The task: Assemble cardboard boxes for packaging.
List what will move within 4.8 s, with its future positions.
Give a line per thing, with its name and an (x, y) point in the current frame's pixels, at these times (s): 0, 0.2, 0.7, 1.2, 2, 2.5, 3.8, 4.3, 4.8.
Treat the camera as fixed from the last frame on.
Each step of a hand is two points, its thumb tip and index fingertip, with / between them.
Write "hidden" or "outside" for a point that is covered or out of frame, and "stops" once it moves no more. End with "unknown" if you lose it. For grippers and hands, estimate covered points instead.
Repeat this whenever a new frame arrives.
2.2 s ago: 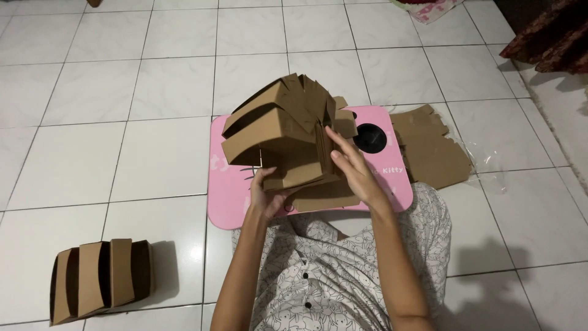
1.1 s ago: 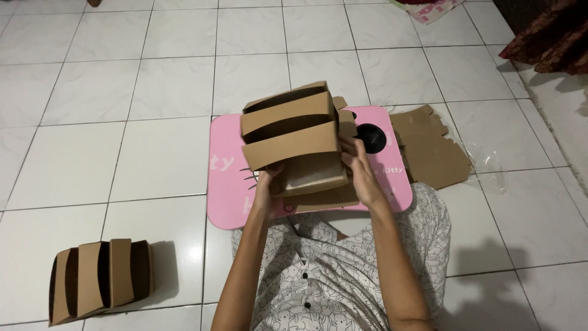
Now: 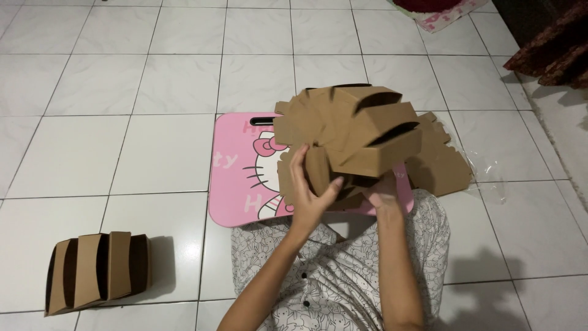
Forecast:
nested stack of folded cardboard boxes: (349, 143) (307, 139) (239, 147) (229, 163) (257, 142) (260, 139) (280, 141) (271, 142) (273, 139)
left hand: (341, 182)/(306, 146) (295, 181)/(295, 173) (257, 168)/(259, 165) (236, 184)/(223, 178) (308, 187)/(296, 174) (305, 185)/(301, 172) (252, 166)/(246, 152) (246, 173)/(250, 160) (245, 171)/(257, 162)
right hand: (375, 158)/(358, 153) (367, 156)/(359, 141) (283, 181)/(287, 139) (290, 169)/(282, 146) (315, 158)/(313, 140) (311, 159)/(316, 138) (324, 160)/(325, 157) (309, 160)/(316, 145) (306, 167)/(331, 137)

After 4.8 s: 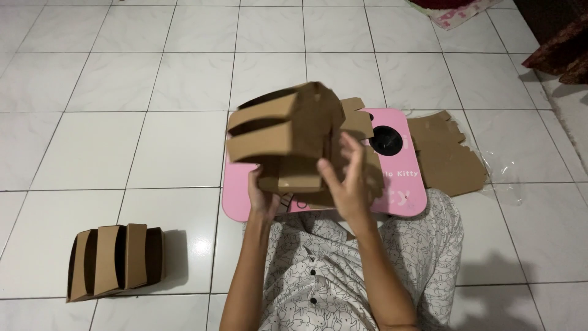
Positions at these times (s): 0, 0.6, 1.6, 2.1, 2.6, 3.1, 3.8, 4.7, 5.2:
nested stack of folded cardboard boxes: (286, 136) (322, 128) (333, 126) (333, 126) (334, 127) (335, 129) (314, 123) (280, 132) (186, 145)
left hand: (258, 167)/(269, 159) (309, 174)/(276, 138) (320, 171)/(286, 133) (319, 172)/(286, 134) (319, 173)/(286, 135) (319, 174)/(287, 136) (298, 162)/(270, 140) (241, 160)/(261, 150) (188, 190)/(191, 181)
right hand: (319, 163)/(345, 134) (327, 163)/(323, 158) (336, 161)/(330, 161) (334, 163)/(328, 162) (335, 165)/(329, 163) (336, 165)/(332, 164) (338, 176)/(342, 137) (324, 173)/(311, 162) (212, 184)/(215, 180)

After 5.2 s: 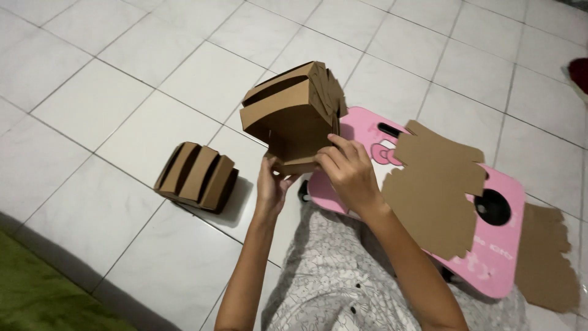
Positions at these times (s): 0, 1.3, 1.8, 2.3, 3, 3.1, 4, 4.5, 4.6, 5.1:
nested stack of folded cardboard boxes: (294, 118) (237, 139) stops
die-cut cardboard box blank: (435, 187) (435, 187) (435, 187) (423, 169) (419, 169) (419, 169) (416, 161) (419, 165) (418, 165) (414, 163)
left hand: (275, 158)/(276, 151) (251, 180)/(234, 175) (372, 200)/(380, 177) (391, 224)/(400, 200) (397, 223)/(400, 201) (398, 224)/(399, 201) (399, 186)/(395, 167) (399, 206)/(404, 205) (393, 207)/(401, 206) (366, 204)/(369, 193)
right hand: (315, 162)/(319, 159) (286, 170)/(281, 160) (420, 203)/(421, 190) (422, 235)/(434, 209) (421, 232)/(423, 223) (420, 231)/(421, 222) (427, 196)/(432, 182) (410, 203)/(431, 175) (409, 204)/(429, 177) (424, 214)/(439, 186)

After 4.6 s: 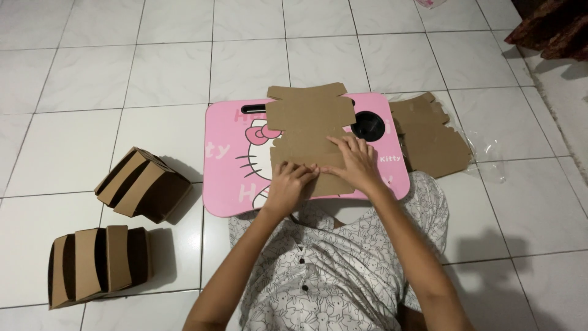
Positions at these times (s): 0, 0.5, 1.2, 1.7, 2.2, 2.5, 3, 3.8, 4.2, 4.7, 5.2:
die-cut cardboard box blank: (313, 134) (312, 134) (307, 153) (314, 152) (311, 157) (311, 156) (309, 156) (313, 156) (345, 144) (335, 144) (321, 145)
left hand: (310, 182)/(317, 178) (288, 190)/(288, 178) (292, 199)/(294, 184) (293, 194)/(281, 175) (293, 166)/(266, 141) (306, 186)/(310, 180) (298, 185)/(302, 182) (302, 187)/(307, 171) (320, 162)/(315, 142) (305, 170)/(294, 133) (288, 195)/(288, 189)
right hand: (323, 172)/(329, 140) (341, 174)/(342, 143) (349, 208)/(352, 198) (354, 186)/(360, 169) (340, 158)/(353, 143) (339, 158)/(352, 126) (320, 179)/(337, 137) (344, 176)/(364, 148) (342, 183)/(359, 166) (325, 192)/(319, 171) (370, 173)/(349, 150)

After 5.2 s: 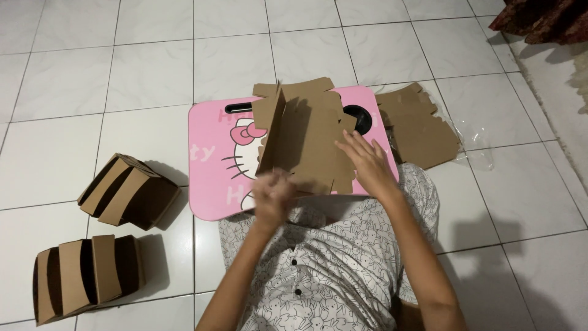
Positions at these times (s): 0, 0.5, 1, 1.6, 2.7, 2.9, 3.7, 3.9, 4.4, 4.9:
die-cut cardboard box blank: (308, 143) (305, 145) (308, 133) (309, 131) (303, 127) (303, 126) (309, 125) (312, 123) (327, 144) (330, 138)
left hand: (277, 196)/(277, 189) (340, 199)/(346, 185) (315, 189)/(315, 186) (313, 201)/(315, 187) (310, 183)/(318, 171) (311, 184)/(317, 174) (299, 187)/(302, 177) (293, 187)/(297, 165) (301, 190)/(305, 183) (296, 174)/(293, 164)
right hand: (360, 169)/(337, 146) (362, 149)/(342, 137) (349, 180)/(345, 162) (351, 176)/(347, 174) (334, 164)/(328, 142) (319, 178)/(323, 145) (352, 166)/(351, 142) (353, 168)/(357, 158) (357, 204)/(357, 184) (364, 178)/(363, 174)

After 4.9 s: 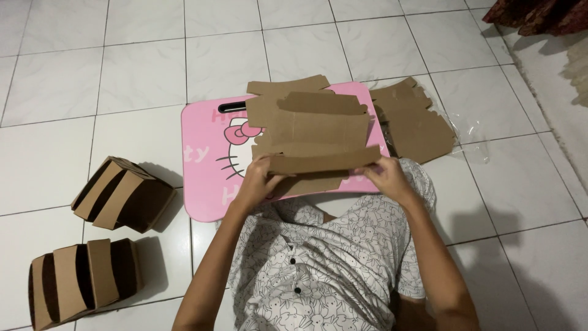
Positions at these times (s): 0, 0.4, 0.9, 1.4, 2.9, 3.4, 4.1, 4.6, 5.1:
die-cut cardboard box blank: (323, 136) (323, 135) (320, 133) (321, 135) (317, 137) (318, 140) (316, 140) stops
left hand: (290, 173)/(287, 163) (300, 144)/(278, 133) (308, 157)/(290, 129) (307, 158)/(291, 133) (214, 196)/(199, 184) (207, 252)/(190, 245) (212, 246)/(193, 238) (216, 246)/(197, 238) (164, 247)/(167, 233)
right hand: (359, 175)/(357, 171) (348, 136)/(363, 117) (317, 164)/(342, 116) (336, 165)/(364, 119) (336, 162)/(376, 121) (338, 159)/(377, 122) (337, 157)/(379, 120) (340, 155)/(381, 118) (378, 138)/(377, 131)

